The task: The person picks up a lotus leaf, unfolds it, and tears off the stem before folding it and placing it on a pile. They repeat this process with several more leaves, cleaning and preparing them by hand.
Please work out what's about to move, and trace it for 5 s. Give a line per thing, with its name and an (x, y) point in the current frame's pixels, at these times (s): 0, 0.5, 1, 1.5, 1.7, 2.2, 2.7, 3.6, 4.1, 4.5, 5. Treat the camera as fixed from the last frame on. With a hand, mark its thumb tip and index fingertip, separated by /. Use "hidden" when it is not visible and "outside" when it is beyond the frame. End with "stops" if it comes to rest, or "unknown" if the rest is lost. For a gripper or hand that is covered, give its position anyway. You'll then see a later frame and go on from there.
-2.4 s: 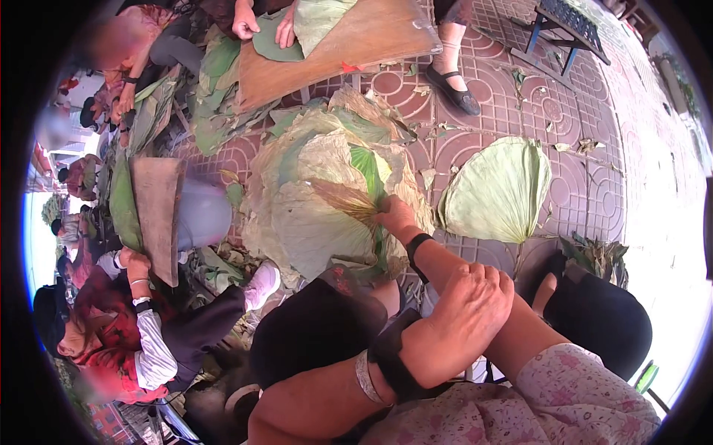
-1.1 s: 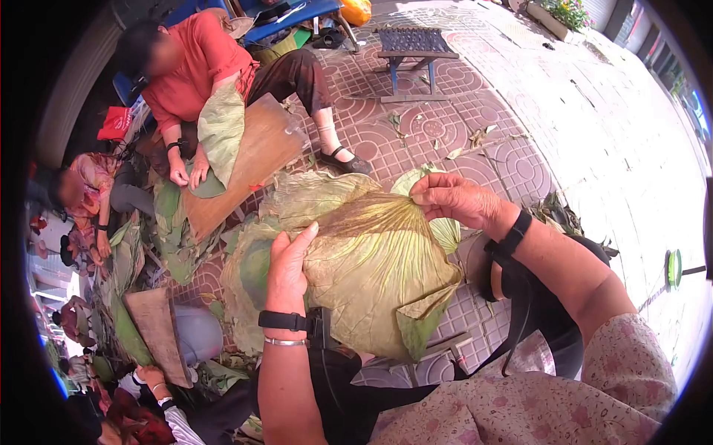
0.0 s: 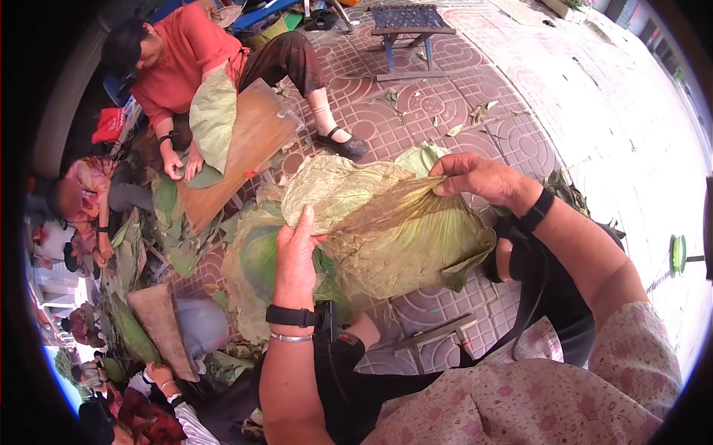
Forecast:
pale dried lotus leaf with a brown streak: (384, 228) (376, 186) (370, 158) (368, 154) (366, 152) (368, 157) (375, 143) (387, 144) (382, 196) (390, 244) (394, 231)
left hand: (307, 208)/(313, 207) (397, 242)/(383, 218) (372, 215)/(400, 230) (343, 216)/(342, 208) (321, 204)/(321, 196) (317, 210)/(313, 176) (330, 209)/(323, 183) (350, 223)/(350, 220) (325, 207)/(312, 208) (316, 205)/(320, 200) (311, 205)/(318, 204)
right hand: (438, 192)/(429, 185) (437, 158)/(437, 158) (447, 142)/(441, 144) (438, 163)/(428, 159) (441, 159)/(431, 153) (448, 149)/(442, 147) (453, 147)/(444, 146) (453, 149)/(450, 138) (447, 167)/(437, 156) (449, 184)/(433, 173) (454, 177)/(434, 159)

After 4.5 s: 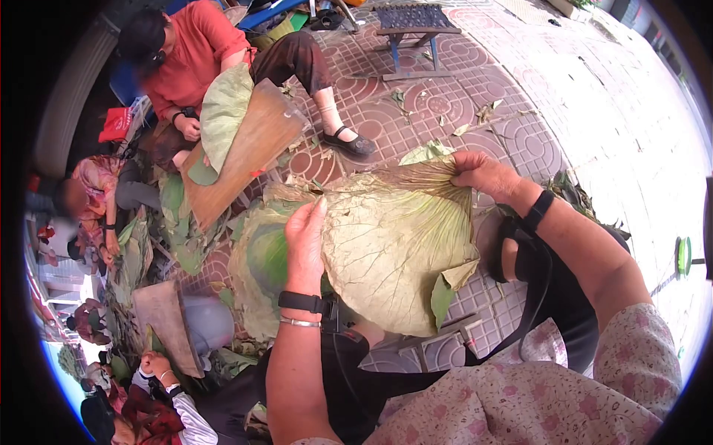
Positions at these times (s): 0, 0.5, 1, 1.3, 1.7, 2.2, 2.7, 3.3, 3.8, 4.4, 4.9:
pale dried lotus leaf with a brown streak: (396, 243) (399, 230) (396, 233) (410, 247) (409, 245) (417, 263) (434, 286) (438, 283) (436, 276) (419, 264) (416, 268)
left hand: (322, 204)/(326, 199) (317, 204)/(324, 203) (358, 220)/(360, 216) (346, 211)/(351, 206) (335, 209)/(338, 202) (322, 202)/(330, 206) (394, 224)/(378, 194) (380, 244)/(376, 240) (353, 238)/(353, 235) (326, 208)/(326, 207) (307, 200)/(311, 203)
right hand: (454, 184)/(439, 173) (459, 177)/(439, 159) (444, 213)/(429, 207) (441, 217)/(440, 219) (433, 228)/(450, 230) (435, 229)/(442, 229) (434, 246)/(437, 246) (439, 249)/(440, 245) (442, 234)/(444, 233) (440, 225)/(442, 226) (438, 225)/(439, 228)

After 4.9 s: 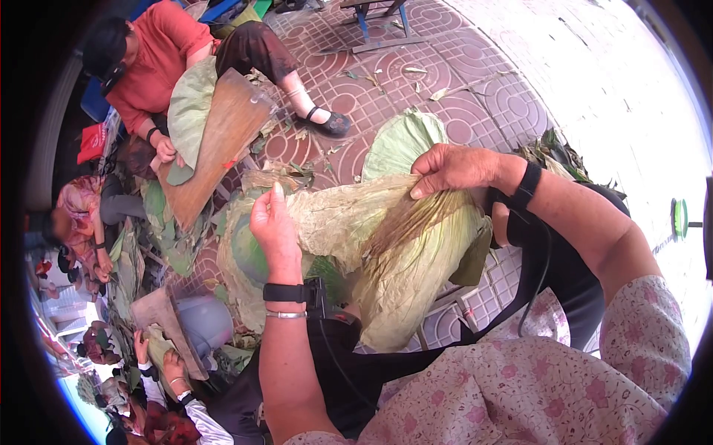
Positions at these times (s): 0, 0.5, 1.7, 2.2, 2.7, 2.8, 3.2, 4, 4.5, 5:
pale dried lotus leaf with a brown streak: (396, 245) (400, 235) (390, 186) (380, 185) (374, 146) (376, 144) (367, 147) (400, 179) (404, 170) (402, 171)
left hand: (274, 186)/(281, 189) (305, 193)/(306, 187) (303, 193)/(306, 192) (294, 188)/(307, 186) (308, 190)/(321, 202) (343, 197)/(353, 206) (359, 210)/(358, 207) (406, 234)/(396, 226) (415, 242)/(407, 231) (417, 243)/(411, 238)
right hand: (414, 197)/(416, 200) (414, 183)/(420, 189) (419, 139)/(421, 147) (428, 122)/(425, 129) (446, 100)/(441, 105) (446, 97)/(439, 101) (442, 99)/(437, 104) (439, 142)/(441, 150) (442, 147)/(448, 153) (429, 157)/(426, 144)

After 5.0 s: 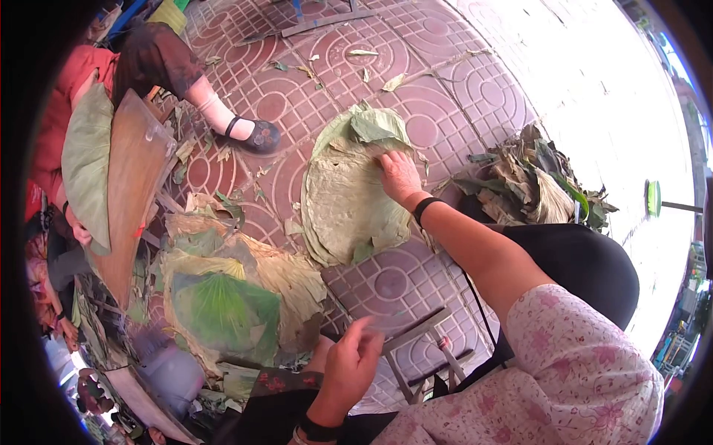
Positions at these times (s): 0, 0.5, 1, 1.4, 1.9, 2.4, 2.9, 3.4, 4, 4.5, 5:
left hand: (382, 337)/(373, 322) (381, 353)/(367, 327) (387, 357)/(373, 334) (387, 358)/(374, 335) (406, 263)/(404, 240) (401, 232)/(398, 228) (397, 236)/(390, 229) (393, 234)/(394, 228) (391, 238)/(393, 237) (400, 253)/(403, 245) (416, 311)/(417, 308)
right hand: (385, 173)/(380, 155) (381, 175)/(385, 142) (390, 216)/(378, 190) (382, 241)/(370, 212) (391, 219)/(368, 191) (388, 197)/(376, 182) (383, 207)/(379, 201) (386, 216)/(376, 200) (388, 216)/(377, 201) (389, 219)/(379, 200) (385, 221)/(376, 201)

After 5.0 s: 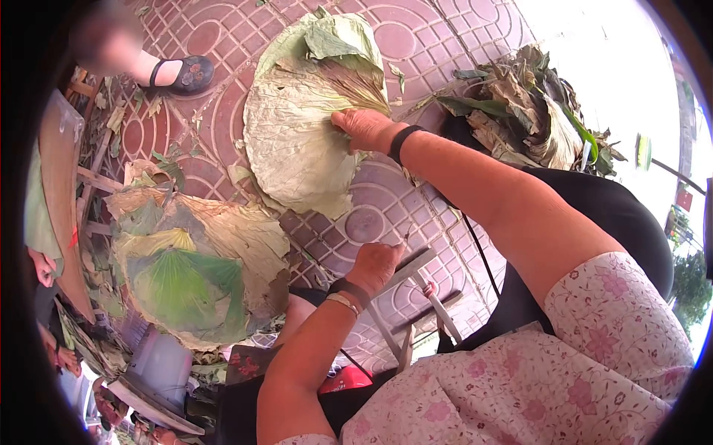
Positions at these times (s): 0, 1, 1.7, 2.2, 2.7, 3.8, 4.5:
pale dried lotus leaf with a brown streak: (312, 125) (315, 129) (314, 132) (316, 133) (314, 123) (321, 133) (306, 150)
small torn leaf scrap: hidden (366, 219) (372, 235) (412, 230) hidden hidden (362, 245)
left hand: (396, 259)/(397, 255) (335, 217)/(342, 219) (347, 218)/(353, 219) (401, 237)/(396, 240) (329, 213)/(332, 217) (298, 224)/(295, 212) (249, 405)/(213, 377)
right hand: (352, 151)/(338, 127) (316, 187)/(308, 182) (330, 215)/(308, 191) (319, 213)/(307, 189) (351, 82)/(340, 54) (285, 230)/(294, 227) (346, 163)/(344, 141)

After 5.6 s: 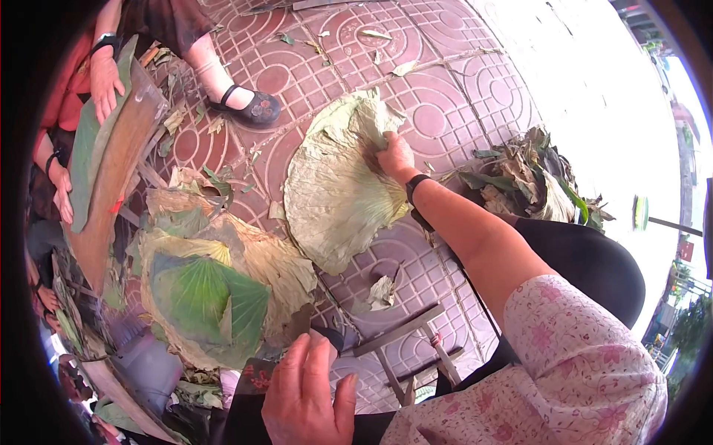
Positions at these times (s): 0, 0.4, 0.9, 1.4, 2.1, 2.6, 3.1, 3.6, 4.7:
pale dried lotus leaf with a brown streak: (343, 187) (326, 192) (289, 228) stops
green lotus leaf: (206, 298) (206, 298) (206, 298) (198, 301) (199, 302) (182, 319) (396, 359) (395, 355) (398, 348)
left hand: (350, 372)/(326, 341) (359, 377)/(336, 345) (364, 395)/(340, 364) (320, 411)/(304, 392) (298, 418)/(278, 394) (220, 387)/(169, 365) (332, 384)/(326, 359) (371, 361)/(371, 341) (358, 344)/(357, 341)
right hand: (378, 153)/(382, 134) (381, 158)/(370, 136) (248, 288)/(251, 274) (229, 294)/(233, 268) (217, 278)/(214, 269) (211, 291)/(206, 281) (391, 358)/(366, 328) (416, 341)/(398, 319) (383, 352)/(376, 333)

